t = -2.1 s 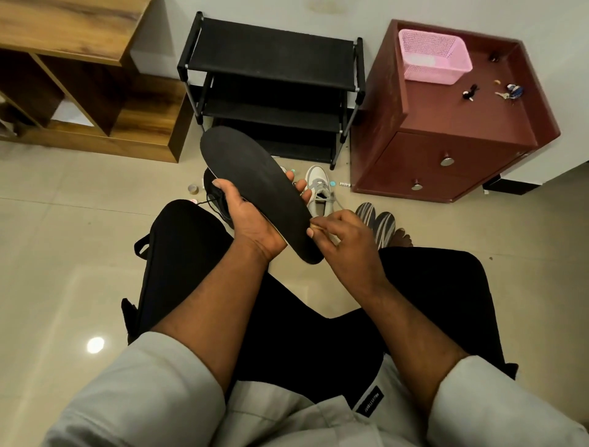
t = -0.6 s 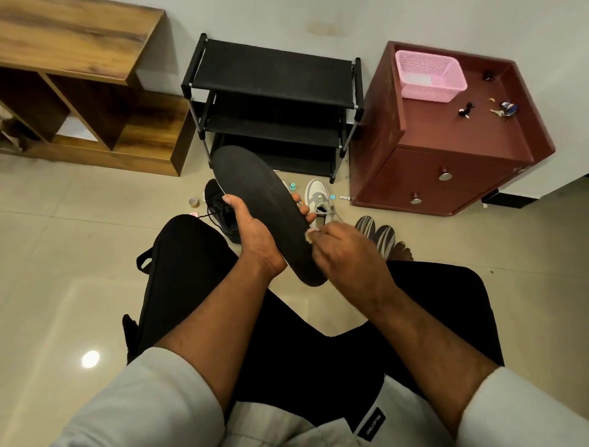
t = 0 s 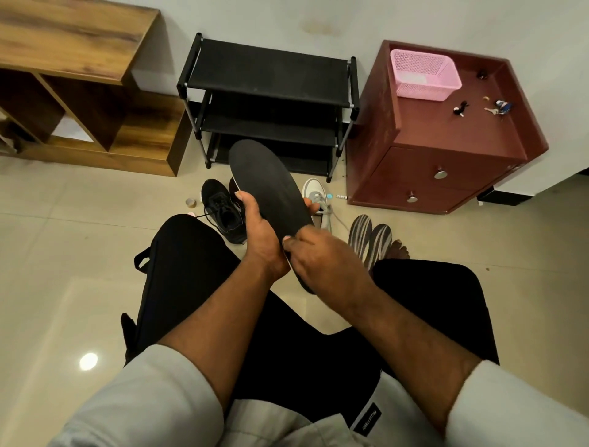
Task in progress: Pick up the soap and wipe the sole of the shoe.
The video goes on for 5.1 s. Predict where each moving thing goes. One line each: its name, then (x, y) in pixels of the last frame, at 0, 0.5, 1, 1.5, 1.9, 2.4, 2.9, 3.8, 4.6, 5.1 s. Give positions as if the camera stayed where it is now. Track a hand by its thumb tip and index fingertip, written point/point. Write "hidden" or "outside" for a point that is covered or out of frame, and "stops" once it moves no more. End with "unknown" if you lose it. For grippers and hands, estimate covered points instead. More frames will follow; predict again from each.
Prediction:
plain black insole: (276, 207) (279, 212) (274, 207) (275, 218) (276, 224) (285, 229) (289, 233) (284, 215) (286, 232) (288, 236)
small yellowish soap piece: (287, 240) (308, 223) (332, 218) (314, 237) (296, 232) (309, 224) (317, 221) (279, 234) (295, 216) (289, 221)
left hand: (246, 186)/(309, 198) (243, 185)/(313, 197) (238, 182)/(301, 190) (224, 177)/(284, 172) (219, 184)/(296, 181) (224, 185)/(304, 188) (228, 186)/(304, 188) (242, 183)/(310, 194) (238, 187)/(296, 191) (250, 188)/(299, 192)
right hand: (289, 249)/(287, 247) (310, 230)/(306, 221) (335, 220)/(330, 211) (312, 235)/(308, 223) (300, 236)/(294, 226) (311, 227)/(305, 217) (315, 221)/(313, 217) (281, 238)/(277, 235) (295, 218)/(293, 219) (290, 224)/(286, 224)

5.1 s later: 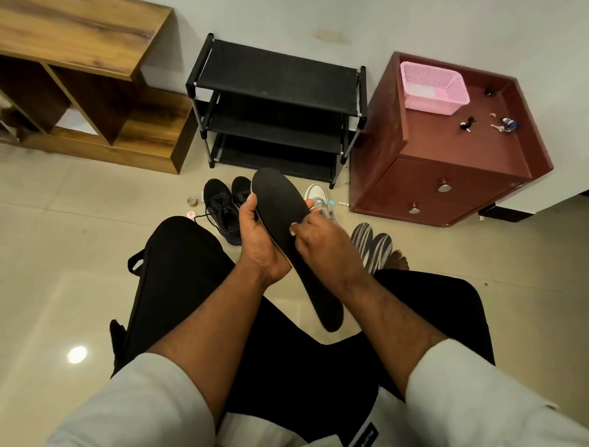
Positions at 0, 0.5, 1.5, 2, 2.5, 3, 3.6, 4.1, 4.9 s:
plain black insole: (292, 244) (287, 246) (286, 254) (281, 251) (298, 255) (301, 254) (308, 254) (310, 262) (280, 300)
small yellowish soap piece: (294, 229) (282, 231) (273, 226) (263, 214) (276, 204) (298, 185) (281, 179) (284, 177) (329, 262)
left hand: (256, 194)/(305, 199) (249, 191)/(311, 204) (248, 197)/(293, 199) (238, 187)/(289, 191) (245, 189)/(293, 195) (245, 186)/(293, 191) (259, 180)/(303, 187) (275, 183)/(310, 187) (282, 246)/(281, 247)
right hand: (295, 232)/(290, 232) (284, 235)/(281, 234) (280, 231)/(273, 226) (266, 214)/(264, 216) (279, 207)/(276, 204) (302, 186)/(298, 187) (287, 177)/(284, 180) (290, 179)/(286, 180) (331, 263)/(328, 262)

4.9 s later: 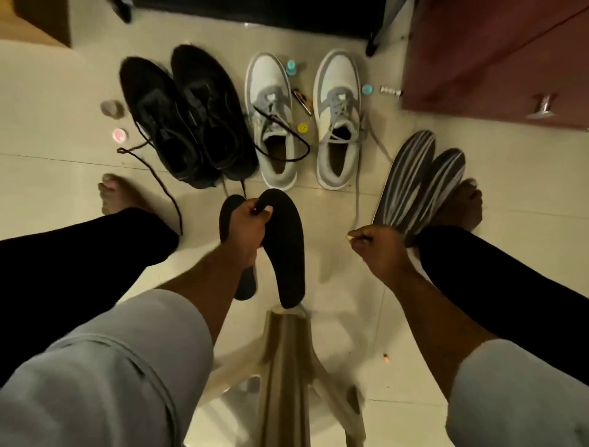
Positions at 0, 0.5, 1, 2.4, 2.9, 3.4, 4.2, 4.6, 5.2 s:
plain black insole: (283, 244) (307, 246) outside outside outside outside outside hidden hidden
black insole with white streaks: (404, 180) (404, 180) (397, 192) (279, 256) (294, 290) (298, 292) (298, 304) (275, 306) (277, 305)
small yellowish soap piece: (351, 238) (404, 179) (429, 171) hidden hidden hidden hidden hidden hidden
left hand: (270, 207)/(269, 205) (317, 190)/(321, 189) (399, 172)/(392, 160) unknown
right hand: (353, 242)/(349, 237) (404, 177)/(404, 174) (428, 169)/(433, 165) unknown

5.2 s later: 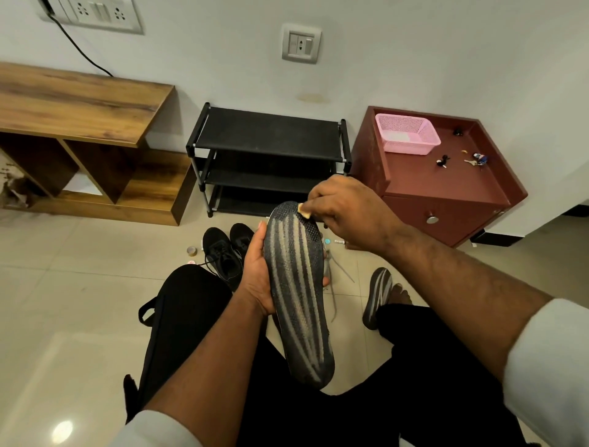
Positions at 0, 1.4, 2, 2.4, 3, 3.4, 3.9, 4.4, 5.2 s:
small yellowish soap piece: (304, 210) (293, 220) (297, 224) (295, 277) (277, 217) (280, 273) (278, 214) (273, 266) (276, 223)
left hand: (266, 221)/(318, 235) (262, 227)/(311, 239) (262, 227)/(311, 236) (262, 230)/(309, 243) (261, 226)/(307, 236) (263, 229)/(307, 241) (266, 226)/(311, 240) (265, 228)/(308, 240) (271, 227)/(313, 239)
right hand: (317, 210)/(303, 209) (304, 220)/(295, 221) (310, 223)/(297, 222) (301, 277)/(291, 277) (282, 217)/(277, 220) (284, 274)/(282, 275) (285, 215)/(277, 213) (280, 265)/(273, 265) (283, 221)/(275, 220)

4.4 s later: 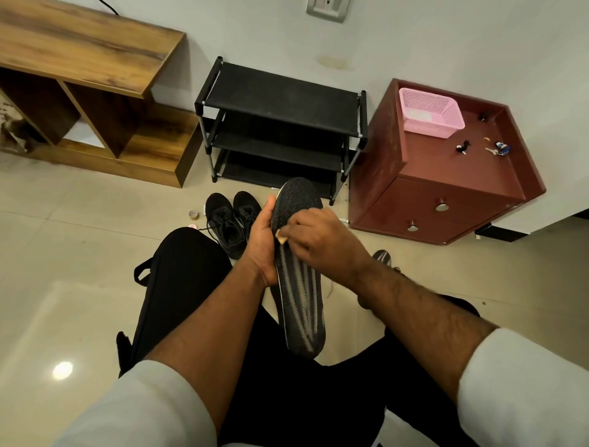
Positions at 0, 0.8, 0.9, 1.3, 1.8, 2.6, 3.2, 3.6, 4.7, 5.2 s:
black insole with white streaks: (298, 267) (300, 271) (301, 270) (299, 272) (298, 271) (295, 271) (294, 267) (292, 239) (299, 237) (291, 240)
small yellowish soap piece: (282, 237) (289, 193) (290, 185) (280, 252) (279, 251) (283, 270) (285, 269) (336, 256) (309, 223) (305, 261)
left hand: (275, 197)/(319, 215) (282, 197)/(324, 214) (281, 197)/(323, 216) (277, 201)/(320, 222) (278, 199)/(312, 220) (273, 202)/(311, 219) (262, 199)/(307, 213) (248, 194)/(298, 199) (271, 195)/(320, 205) (264, 195)/(314, 213)
right hand: (289, 237)/(281, 236) (295, 192)/(288, 190) (297, 185)/(289, 183) (287, 251)/(278, 249) (286, 251)/(278, 250) (289, 269)/(281, 267) (290, 267)/(281, 263) (332, 253)/(334, 245) (317, 221)/(308, 223) (311, 260)/(300, 261)

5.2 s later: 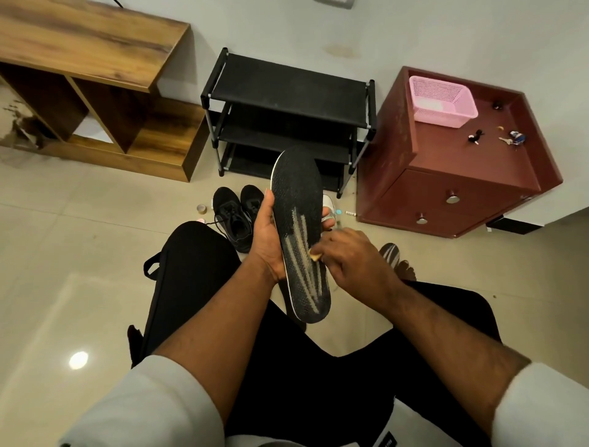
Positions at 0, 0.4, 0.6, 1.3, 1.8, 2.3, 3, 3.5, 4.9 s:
black insole with white streaks: (300, 234) (302, 230) (290, 228) (296, 233) (306, 236) (299, 236) (300, 234) (298, 236) (307, 250)
small yellowish soap piece: (315, 254) (312, 217) (314, 253) (294, 225) (299, 213) (302, 253) (283, 251) (286, 255) (314, 226)
left hand: (273, 189)/(323, 206) (272, 191)/(321, 197) (255, 189)/(312, 198) (270, 190)/(314, 196) (280, 188)/(324, 197) (275, 190)/(318, 203) (274, 189)/(320, 203) (270, 192)/(315, 204) (272, 183)/(330, 207)
right hand: (321, 254)/(310, 255) (322, 217)/(309, 217) (320, 252)/(311, 253) (303, 222)/(293, 224) (312, 211)/(301, 214) (309, 254)/(298, 252) (291, 253)/(278, 249) (292, 255)/(280, 254) (312, 225)/(309, 217)

